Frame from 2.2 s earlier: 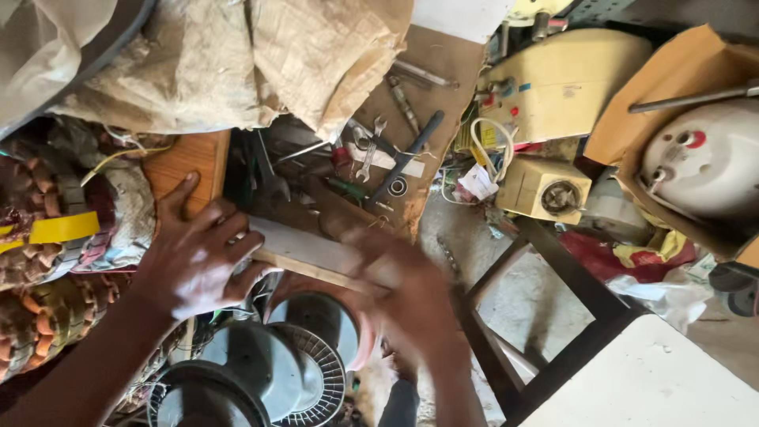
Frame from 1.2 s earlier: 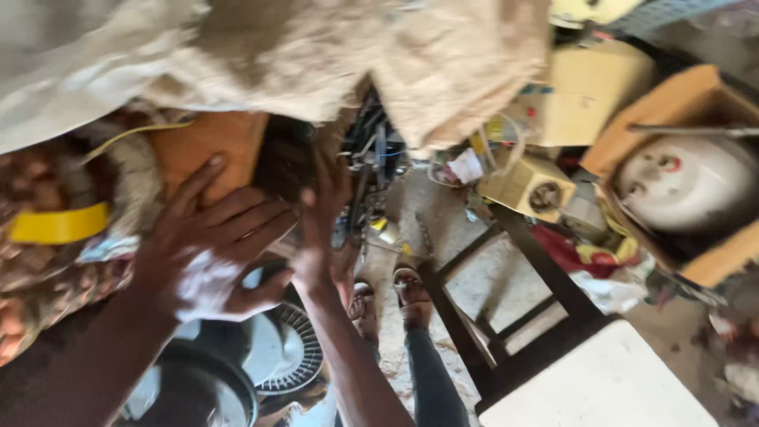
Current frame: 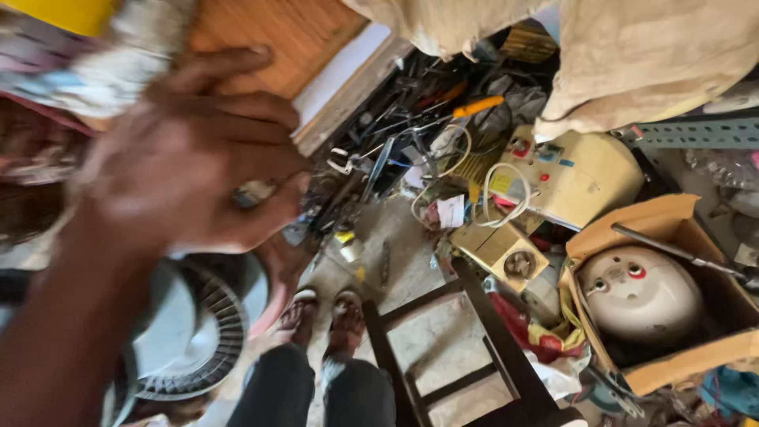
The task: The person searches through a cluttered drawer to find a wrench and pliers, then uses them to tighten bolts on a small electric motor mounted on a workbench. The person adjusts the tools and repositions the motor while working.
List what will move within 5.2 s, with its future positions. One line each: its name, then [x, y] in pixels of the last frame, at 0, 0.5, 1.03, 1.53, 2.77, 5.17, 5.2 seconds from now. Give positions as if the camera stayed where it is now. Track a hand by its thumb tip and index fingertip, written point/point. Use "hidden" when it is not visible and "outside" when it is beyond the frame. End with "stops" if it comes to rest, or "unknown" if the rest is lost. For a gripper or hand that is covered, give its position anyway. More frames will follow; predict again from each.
silver ring wrench: hidden hidden hidden hidden [422, 102] [440, 107] [439, 107]
wooden stool with white seat: [468, 374] [453, 307] stops
left hand: [296, 190]/[293, 176] [305, 187]/[302, 178] [350, 164]/[350, 152] [487, 76]/[487, 66] unknown
right hand: outside/[429, 414] [457, 352]/[456, 323] [447, 249]/[457, 219] [472, 132]/[485, 118] [398, 149]/[428, 115] [442, 100]/[435, 104] [443, 102]/[435, 106]

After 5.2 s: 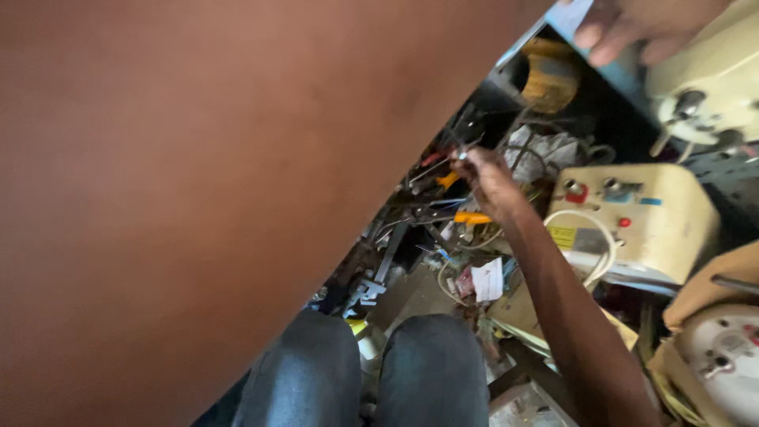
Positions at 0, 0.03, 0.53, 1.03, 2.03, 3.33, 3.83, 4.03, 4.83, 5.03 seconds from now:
silver ring wrench: [460, 154] [459, 153] [477, 199] outside hidden hidden hidden hidden hidden hidden
right hand: [464, 145]/[454, 151] [465, 146]/[456, 152] [525, 282]/[514, 267] outside unknown

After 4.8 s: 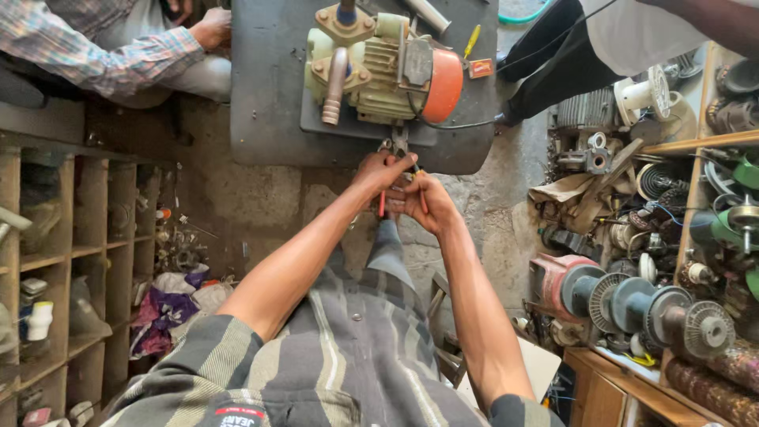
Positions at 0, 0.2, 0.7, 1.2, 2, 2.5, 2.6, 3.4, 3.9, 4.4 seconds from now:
silver ring wrench: [371, 184] [373, 181] [382, 206] hidden hidden [403, 186] [406, 188] [424, 194] [418, 179] [421, 207]
red-handled pliers: [401, 166] [402, 163] [395, 187] [366, 220] [420, 185] [416, 172] [416, 170] [417, 144] [420, 158] [409, 150]
wooden stool with white seat: [504, 362] [504, 362] [499, 364] [489, 372] [451, 293] hidden hidden hidden hidden hidden
left hand: [415, 157]/[403, 167] [421, 153]/[399, 169] [414, 178]/[392, 176] [376, 210]/[361, 209] [430, 177]/[417, 175] [428, 167]/[414, 172] [425, 164]/[410, 171] [421, 161]/[421, 147] [441, 167]/[420, 152] [435, 160]/[394, 159]
right hand: [408, 188]/[392, 169] [407, 175]/[390, 167] [473, 313]/[484, 306] [483, 344]/[487, 330] [422, 237]/[410, 237] [436, 210]/[424, 196] [431, 197]/[426, 195] [437, 149]/[434, 166] [449, 161]/[406, 171] [431, 170]/[403, 192]

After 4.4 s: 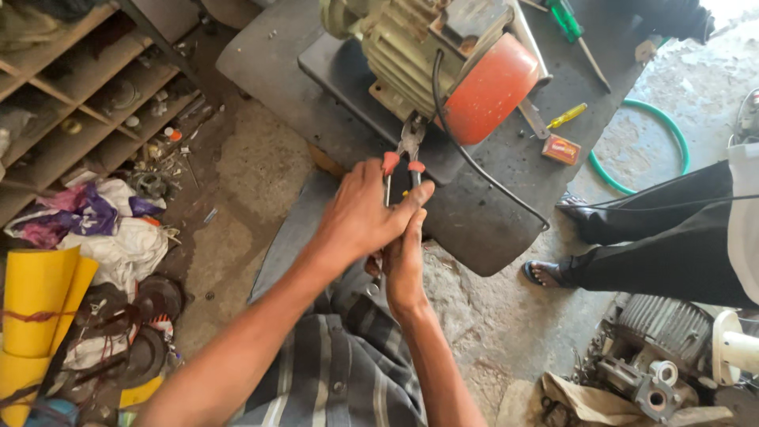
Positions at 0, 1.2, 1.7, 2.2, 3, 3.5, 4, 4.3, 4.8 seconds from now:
silver ring wrench: [377, 255] [388, 223] [371, 182] [373, 164] [374, 166] [374, 155] [366, 226] [393, 247] [377, 158]
red-handled pliers: [404, 164] [379, 155] stops
left hand: [429, 195]/[381, 169] [361, 189]/[365, 139] [368, 184]/[364, 144] [366, 184]/[360, 147] [372, 180]/[361, 145] [361, 185]/[360, 140] [368, 192]/[364, 136] [359, 190]/[366, 139] [365, 184]/[363, 138]
right hand: [419, 213]/[369, 223] [409, 171]/[403, 171] [396, 161]/[391, 153] [390, 158]/[384, 153] [401, 154]/[391, 144] [387, 155]/[387, 148] [405, 192]/[407, 183] [436, 221]/[438, 211] [396, 148]/[389, 141]

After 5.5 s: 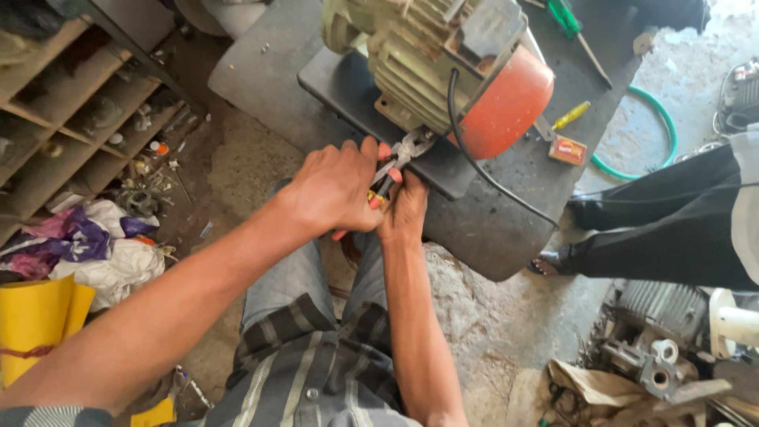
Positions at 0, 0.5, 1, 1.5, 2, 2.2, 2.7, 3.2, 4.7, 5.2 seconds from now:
silver ring wrench: [379, 176] [379, 177] [378, 186] [403, 223] [379, 172] [372, 206] [372, 211] [383, 224] [378, 172] [402, 222]
right hand: [406, 159]/[395, 155] [411, 158]/[393, 155] [408, 157]/[394, 152] [422, 170]/[413, 162] [394, 166]/[390, 151] [405, 170]/[397, 155] [408, 173]/[397, 162] [415, 180]/[413, 169] [401, 163]/[390, 153] [419, 166]/[410, 161]

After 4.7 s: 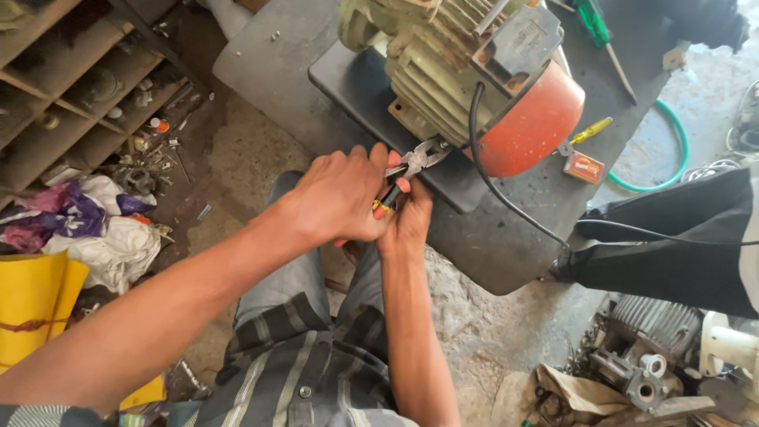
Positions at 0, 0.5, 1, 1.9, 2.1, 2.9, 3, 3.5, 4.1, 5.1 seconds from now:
silver ring wrench: [387, 176] [408, 228] [377, 204] [411, 228] [384, 216] [384, 230] [385, 241] [423, 234] [439, 207] [458, 210]
red-handled pliers: [395, 178] [396, 176] [397, 174] [397, 174] [398, 174] [396, 173] [392, 173] [355, 236] [344, 247] [400, 182]
left hand: [391, 200]/[377, 161] [377, 212]/[379, 156] [383, 206]/[375, 159] [378, 214]/[381, 158] [384, 208]/[380, 156] [382, 209]/[379, 154] [377, 210]/[373, 159] [349, 271]/[353, 241] [341, 280]/[343, 255] [425, 154]/[425, 162]
right hand: [411, 168]/[401, 157] [430, 172]/[421, 166] [418, 167]/[408, 158] [435, 171]/[424, 167] [425, 174]/[413, 164] [418, 178]/[417, 167] [413, 196]/[410, 181] [428, 243]/[440, 224] [430, 169]/[459, 158] [441, 175]/[465, 194]

